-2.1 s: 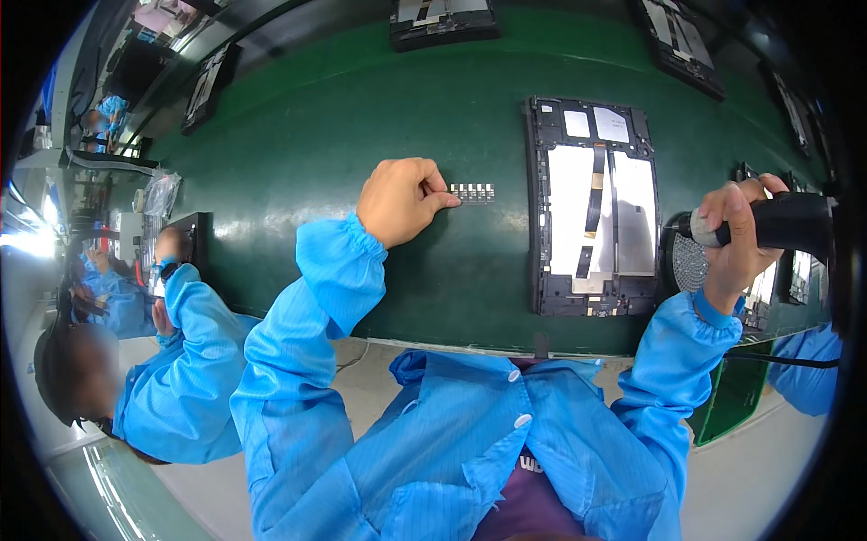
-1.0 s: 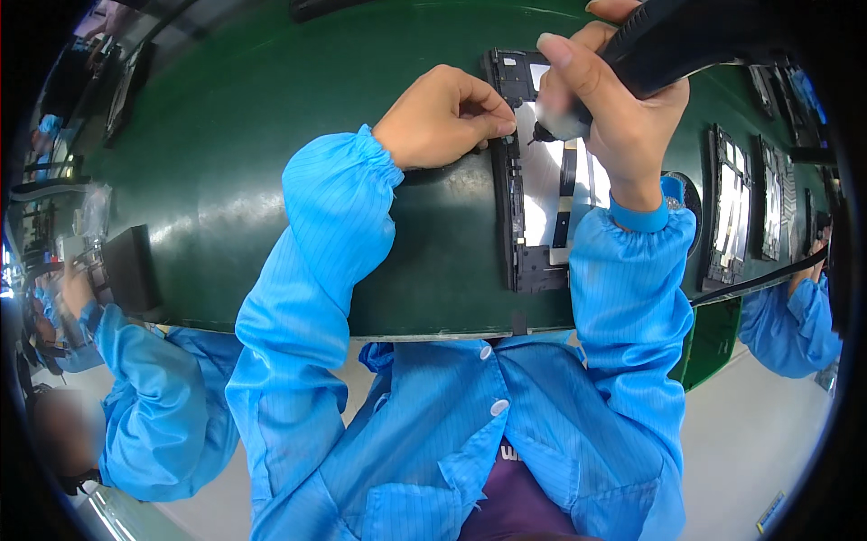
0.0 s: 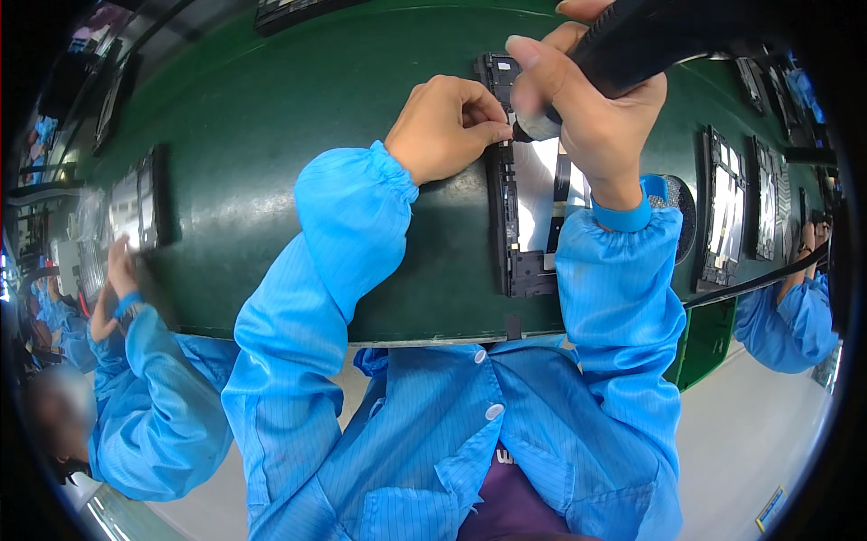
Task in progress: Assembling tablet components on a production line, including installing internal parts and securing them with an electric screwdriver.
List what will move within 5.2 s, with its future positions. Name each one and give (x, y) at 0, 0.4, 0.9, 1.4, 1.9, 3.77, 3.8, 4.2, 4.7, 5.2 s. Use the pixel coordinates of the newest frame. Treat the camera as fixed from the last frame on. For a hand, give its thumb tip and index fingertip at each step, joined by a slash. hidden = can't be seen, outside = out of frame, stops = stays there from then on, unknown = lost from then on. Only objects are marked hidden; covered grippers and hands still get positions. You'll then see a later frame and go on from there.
black electric screwdriver: (623, 51) (605, 45) (642, 65) (777, 181) (758, 184) (589, 0) outside (588, 6) (735, 136) (746, 173)
left hand: (503, 131)/(496, 125) (491, 126)/(479, 115) (399, 124)/(397, 110) (389, 188)/(381, 173) (384, 175)/(377, 167) (390, 120)/(399, 117) (386, 119)/(396, 115) (369, 120)/(380, 111) (344, 119)/(352, 94) (520, 284)/(544, 262)
right hand: (554, 60)/(602, 11) (503, 36)/outside (531, 55)/(570, 13) (731, 157)/(757, 125) (710, 154)/(725, 147) (479, 30)/outside (477, 31)/outside (467, 42)/(492, 2) (682, 104)/(712, 59) (693, 151)/(716, 113)

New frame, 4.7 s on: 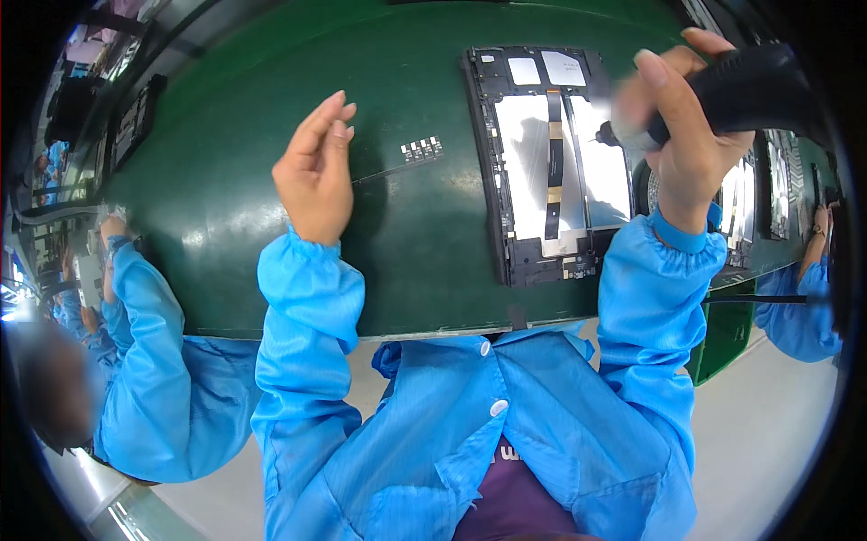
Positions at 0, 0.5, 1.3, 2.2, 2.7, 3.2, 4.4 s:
black electric screwdriver: (718, 97) (741, 140) (615, 113) (569, 86) (638, 78) (775, 166) (775, 173)
open tablet chassis: (553, 165) (540, 157) outside outside stops
open tablet chassis: outside outside outside outside (504, 5) (562, 159) (569, 161)
left hand: (343, 124)/(349, 100) (525, 275)/(547, 251) outside outside (352, 45)/(340, 4) (508, 282)/(520, 220) (471, 175)/(463, 167)
right hand: (656, 71)/(682, 21) (679, 121)/(703, 81) (576, 145)/(596, 121) (573, 129)/(586, 90) (619, 122)/(633, 94) (727, 132)/(745, 120) (732, 131)/(751, 119)

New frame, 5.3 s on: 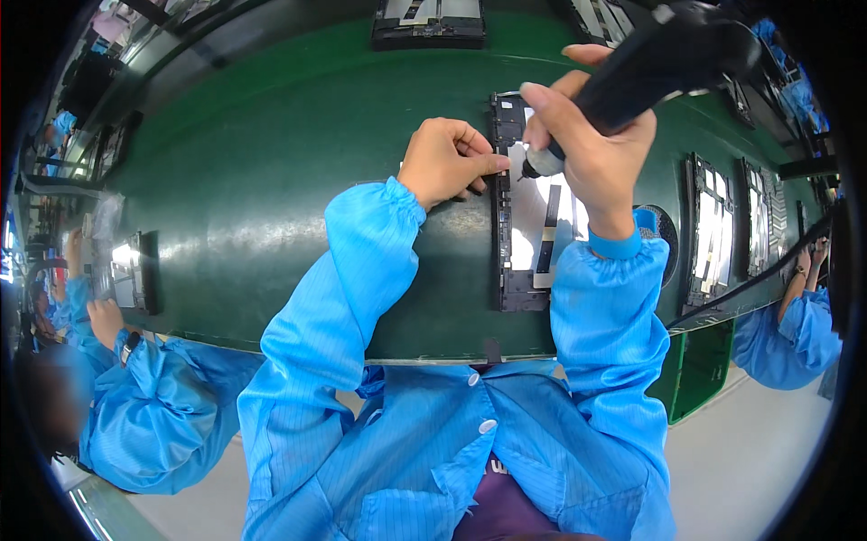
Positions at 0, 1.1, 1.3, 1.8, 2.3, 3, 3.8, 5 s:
black electric screwdriver: (630, 81) (589, 73) (594, 77) (752, 199) (730, 184) (748, 193) (596, 46) (666, 107)
left hand: (504, 160)/(489, 160) (500, 162)/(493, 166) (494, 162)/(486, 168) (489, 163)/(470, 163) (484, 162)/(463, 165) (485, 159)/(482, 164) (494, 164)/(491, 168) (486, 169)/(485, 166)
right hand: (534, 92)/(563, 53) (489, 100)/(513, 69) (495, 100)/(527, 57) (705, 169)/(724, 162) (683, 159)/(700, 152) (705, 152)/(732, 130) (502, 69)/(526, 45) (612, 91)/(645, 54)

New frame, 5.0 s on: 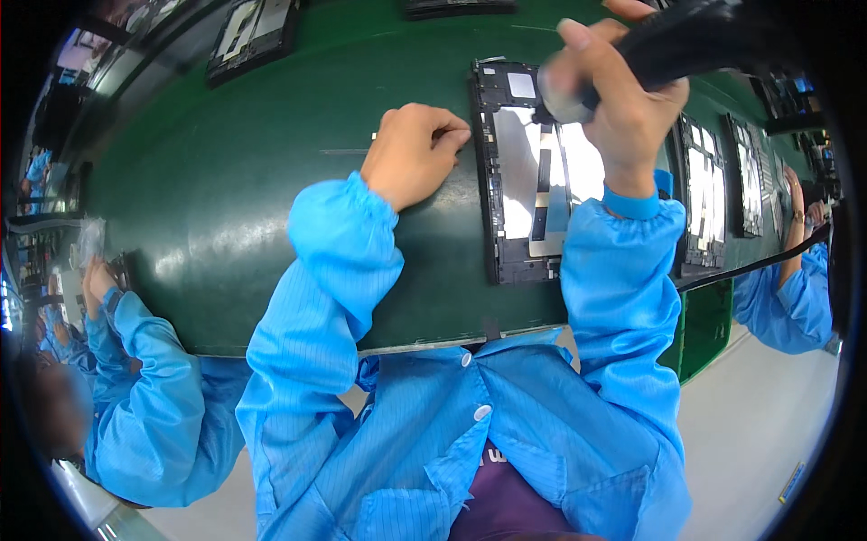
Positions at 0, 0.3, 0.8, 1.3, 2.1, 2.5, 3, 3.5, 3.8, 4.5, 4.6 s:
black electric screwdriver: (650, 57) (691, 119) (630, 135) (574, 123) (584, 97) (702, 119) (699, 130) (720, 150) (736, 158) (723, 145) (719, 141)
strip of small metal clips: hidden (392, 140) (392, 140) (392, 140) (392, 140) (392, 140) (392, 140) (404, 159) (394, 164) (431, 146) (431, 146)
open tablet chassis: (542, 173) (542, 173) (576, 86) outside outside stops
open tablet chassis: (458, 5) (458, 5) (458, 5) (458, 5) outside (505, 114) (529, 179) stops
left hand: (469, 139)/(468, 136) (507, 307)/(531, 292) (485, 146)/(517, 132) (513, 26)/(529, 9) outside (437, 183)/(477, 145) (399, 157)/(394, 135) (394, 163)/(386, 157) (381, 172)/(375, 165) (477, 239)/(482, 235) (497, 255)/(509, 250)
right hand: (593, 43)/(624, 6) (707, 123)/(650, 55) (657, 177)/(550, 147) (602, 158)/(540, 147) (614, 141)/(557, 117) (708, 135)/(658, 113) (737, 152)/(661, 85) (729, 164)/(684, 96) (682, 140)/(706, 111) (670, 125)/(689, 115) (667, 124)/(684, 114)

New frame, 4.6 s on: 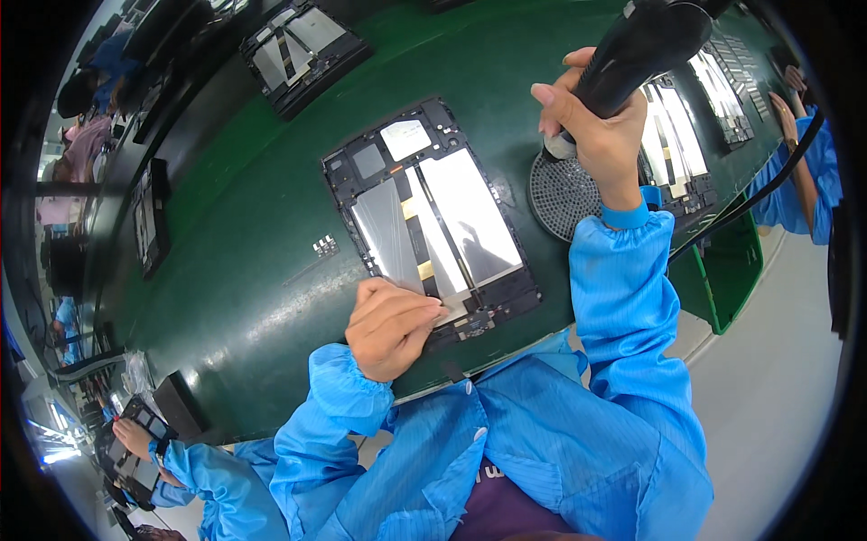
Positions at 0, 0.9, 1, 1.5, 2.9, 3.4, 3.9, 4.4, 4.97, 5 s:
black electric screwdriver: (620, 68) (634, 109) (628, 110) (359, 129) (544, 57) (633, 69) (619, 70) (617, 71) (323, 86) (311, 90)
left hand: (429, 310)/(430, 307) (358, 230)/(357, 224) (359, 222)/(360, 217) (373, 211)/(354, 205) (372, 219)/(354, 220) (359, 225)/(338, 228) (355, 224)/(336, 229) (347, 218)/(347, 223) (358, 218)/(360, 222) (360, 217)/(362, 222)
right hand: (542, 90)/(562, 61) (562, 106)/(582, 50) (551, 112)/(574, 48) (301, 206)/(297, 139) (433, 85)/outside (554, 81)/(578, 54) (535, 90)/(557, 65) (536, 93)/(558, 62) (283, 175)/(282, 108) (269, 180)/(268, 121)

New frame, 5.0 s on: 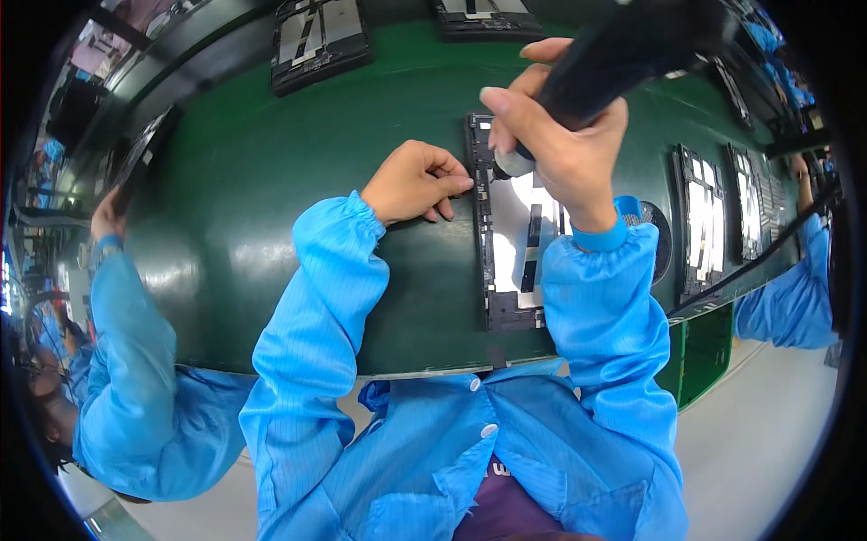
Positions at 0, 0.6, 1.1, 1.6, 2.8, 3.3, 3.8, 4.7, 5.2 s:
black electric screwdriver: (603, 74) (562, 67) (553, 77) (664, 134) (652, 191) (547, 179) (556, 178) (702, 165) (711, 176)
open tablet chassis: (534, 223) (534, 223) (534, 223) (534, 223) (526, 113) (490, 19) (460, 18) stops
open tablet chassis: (488, 15) (488, 15) (488, 15) (488, 15) (488, 15) (488, 15) outside (564, 217) (549, 223)
left hand: (467, 183)/(460, 188) (475, 183)/(469, 188) (472, 183)/(465, 188) (435, 174)/(439, 166) (494, 198)/(518, 171) (454, 57)/(466, 24) (334, 43)/(340, 14) (496, 314)/(527, 287) (418, 212)/(405, 188)
right hand: (503, 101)/(529, 58) (469, 98)/(491, 68) (456, 113)/(477, 82) (601, 109)/(622, 57) (657, 235)/(578, 192) (565, 227)/(533, 189) (581, 213)/(546, 179) (675, 176)/(666, 142) (659, 179)/(668, 148)

